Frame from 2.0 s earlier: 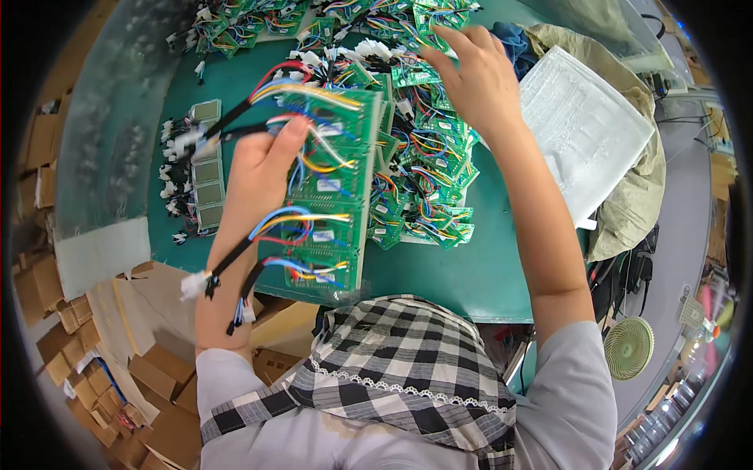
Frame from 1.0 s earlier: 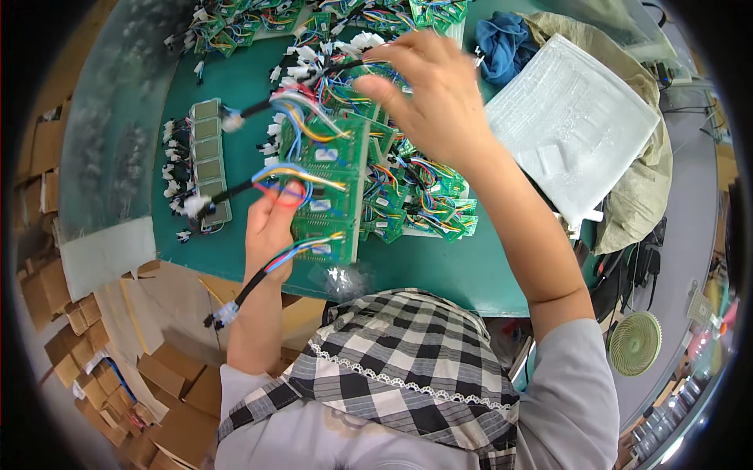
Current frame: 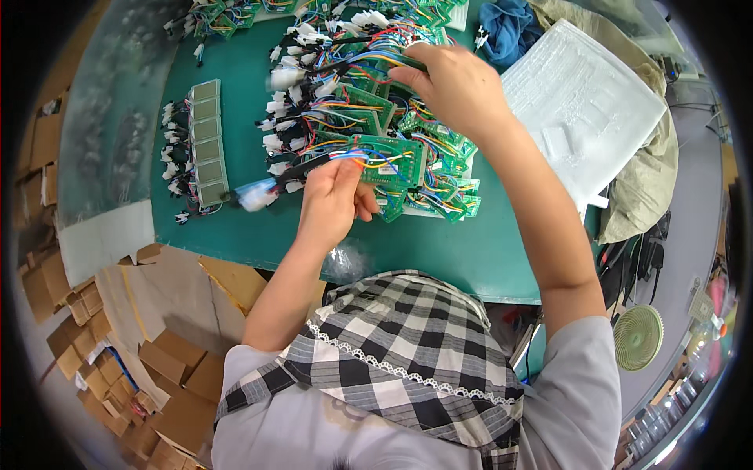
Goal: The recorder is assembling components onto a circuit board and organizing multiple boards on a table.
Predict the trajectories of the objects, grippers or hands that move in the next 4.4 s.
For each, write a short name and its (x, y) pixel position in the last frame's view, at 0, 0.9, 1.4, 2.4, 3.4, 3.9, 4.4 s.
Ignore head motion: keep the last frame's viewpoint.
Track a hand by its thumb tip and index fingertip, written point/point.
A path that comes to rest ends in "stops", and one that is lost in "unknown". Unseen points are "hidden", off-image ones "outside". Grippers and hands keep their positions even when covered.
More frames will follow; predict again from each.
strip of LCD circuit boards with wires: (208, 143) (210, 143) (144, 185) (402, 264) (431, 280) (439, 292) (469, 272)
wad of clear protective film: (345, 262) (345, 262) (345, 262) (345, 262) hidden hidden (353, 247)
left hand: (353, 156)/(368, 178) (223, 164)/(193, 162) (145, 198)/(158, 178) (357, 238)/(343, 215) (381, 256)/(372, 250) (383, 267)/(378, 260) (398, 231)/(392, 225)
right hand: (392, 76)/(414, 66) (393, 143)/(394, 100) (381, 140)/(376, 124) (426, 200)/(384, 223) (442, 239)/(411, 256) (445, 256)/(410, 277) (472, 217)/(435, 226)

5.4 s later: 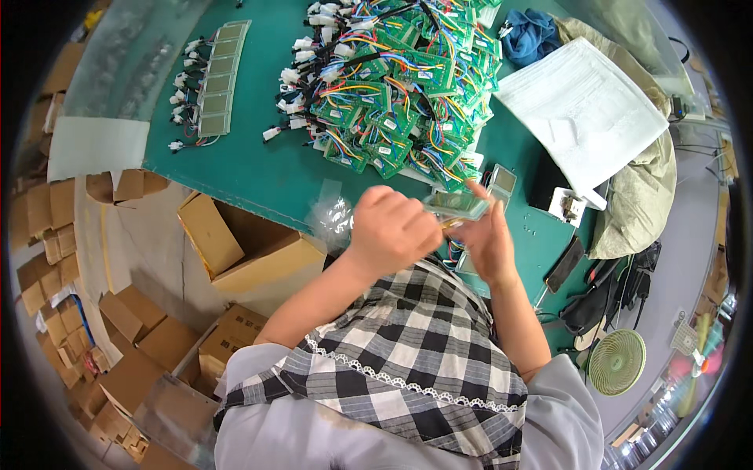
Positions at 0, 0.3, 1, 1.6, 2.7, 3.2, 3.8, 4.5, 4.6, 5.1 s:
strip of LCD circuit boards with wires: (499, 190) (499, 190) (499, 190) (499, 190) (482, 227) (473, 224) (461, 234) (434, 243) (435, 238) (433, 227)
single LCD circuit board module: (456, 204) (458, 214) (434, 211) (423, 229) hidden hidden hidden hidden hidden hidden
left hand: (436, 222)/(422, 229) (440, 260)/(431, 246) (403, 248)/(397, 225) (369, 220)/(362, 210) (336, 200)/(332, 185) (460, 258)/(452, 224) (434, 170)/(432, 146) (378, 225)/(370, 204) (371, 208)/(360, 196) (389, 239)/(381, 223)
right hand: (502, 199)/(481, 182) (485, 176)/(421, 166) (467, 161)/(383, 172) (428, 198)/(378, 223) (472, 227)/(502, 220) (483, 225)/(489, 221) (499, 239)/(452, 218) (450, 210)/(397, 222) (452, 207)/(401, 218) (448, 195)/(404, 203)

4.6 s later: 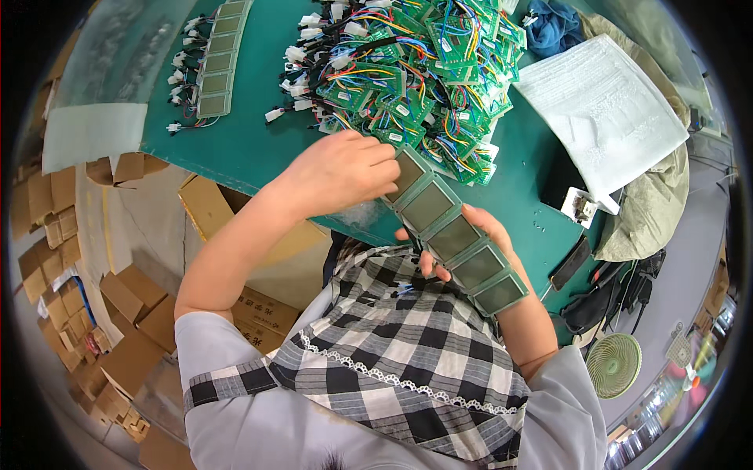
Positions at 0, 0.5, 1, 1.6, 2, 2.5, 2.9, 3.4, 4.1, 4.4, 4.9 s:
strip of LCD circuit boards with wires: (452, 235) (449, 222) (441, 223) (444, 229) (445, 228) (441, 222) (446, 212) (436, 211) (440, 209) (440, 208) (439, 195)
left hand: (382, 193)/(370, 181) (398, 225)/(391, 209) (405, 223)/(397, 208) (403, 220)/(399, 213) (406, 217)/(401, 211) (388, 208)/(383, 198) (395, 232)/(390, 217) (416, 235)/(408, 220) (420, 229)/(412, 217) (420, 231)/(411, 213) (342, 221)/(342, 209)
right hand: (470, 199)/(413, 205) (464, 185)/(416, 188) (450, 186)/(409, 198) (452, 193)/(411, 205) (455, 198)/(414, 208) (448, 186)/(406, 195) (455, 172)/(412, 179) (435, 176)/(401, 187) (443, 172)/(408, 181) (440, 171)/(404, 184) (448, 156)/(405, 163)

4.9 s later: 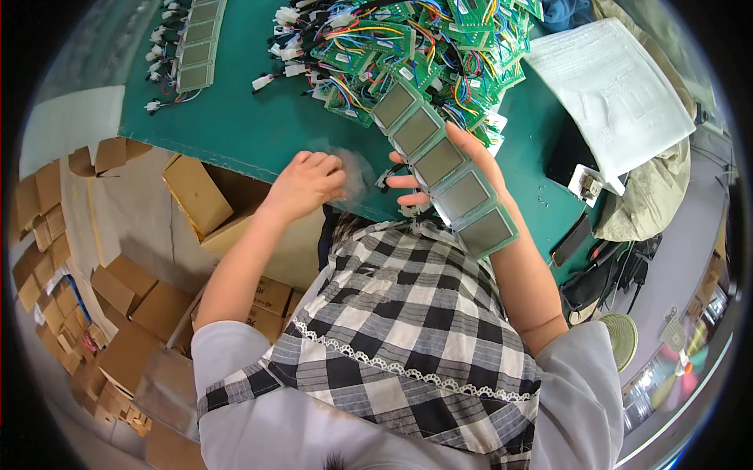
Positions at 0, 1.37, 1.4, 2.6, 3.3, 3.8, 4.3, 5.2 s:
strip of LCD circuit boards with wires: (440, 164) (440, 169) (441, 169) (445, 188) (449, 184) (444, 160) (437, 158) (570, 157)
wad of clear protective film: (345, 175) (343, 154) stops
left hand: (334, 192)/(335, 179) (438, 225)/(435, 215) (439, 227)/(435, 217) (433, 240)/(435, 230) (445, 253)/(442, 224) (350, 174)/(342, 169) (451, 269)/(456, 242) (514, 302)/(496, 266)
right hand: (453, 122)/(405, 129) (446, 139)/(406, 142) (445, 140)/(406, 144) (447, 148)/(411, 166) (456, 158)/(423, 148) (460, 119)/(412, 119) (451, 119)/(407, 119) (615, 144)/(577, 100)

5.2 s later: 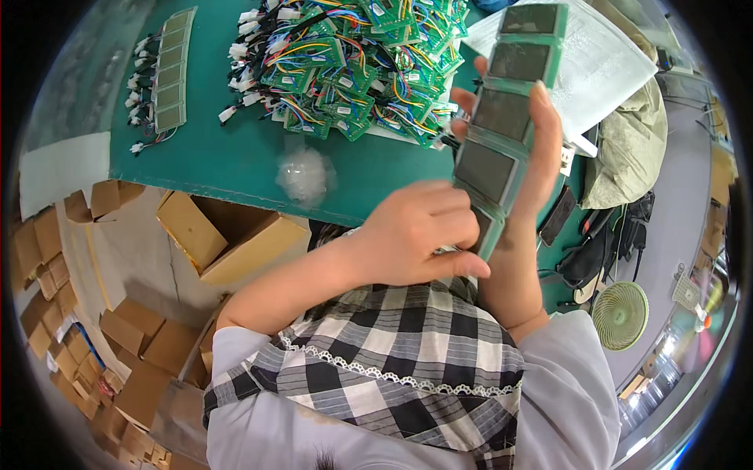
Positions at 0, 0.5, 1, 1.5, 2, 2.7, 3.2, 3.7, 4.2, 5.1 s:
strip of LCD circuit boards with wires: (501, 117) (474, 100) (445, 91) (441, 77) (439, 74) (438, 75) (439, 75) (459, 74) (456, 75) (464, 143)
left hand: (481, 279)/(453, 245) (451, 231)/(438, 217) (451, 218)/(440, 211) (472, 203)/(458, 199) (474, 198)/(461, 193) (470, 196)/(457, 192) (471, 196)/(458, 190) (497, 221)/(459, 179) (426, 178)/(413, 170) (315, 123)/(342, 162)
right hand: (547, 91)/(501, 62) (510, 63)/(470, 62) (466, 54)/(432, 55) (456, 34)/(419, 37) (455, 35)/(413, 34) (452, 36)/(415, 35) (454, 36)/(413, 37) (485, 41)/(436, 29) (501, 51)/(444, 16) (496, 229)/(438, 146)

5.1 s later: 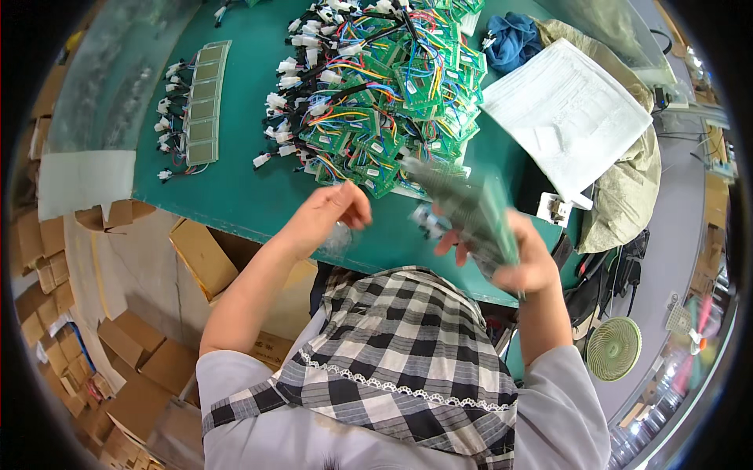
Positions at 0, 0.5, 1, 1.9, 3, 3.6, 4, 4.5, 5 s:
strip of LCD circuit boards with wires: (473, 211) (400, 152) (377, 143) (408, 112) hidden hidden hidden hidden hidden
strip of LCD circuit boards with wires: (205, 101) (205, 101) (205, 101) (205, 101) (149, 148) (404, 234) (414, 263) (437, 249) (425, 263)
left hand: (348, 181)/(367, 215) (360, 200)/(380, 170) (357, 127)/(378, 122) (373, 93)/(376, 117) (163, 153)/(155, 147) (328, 219)/(307, 200) (343, 251)/(327, 227) (328, 235)/(323, 231) (381, 257)/(374, 238)
right hand: (495, 280)/(452, 212) (439, 85)/(444, 68) (404, 51)/(409, 30) (393, 58)/(409, 58) (387, 98)/(379, 67) (424, 175)/(351, 189) (414, 220)/(359, 238) (442, 199)/(391, 205) (415, 214)/(373, 227)

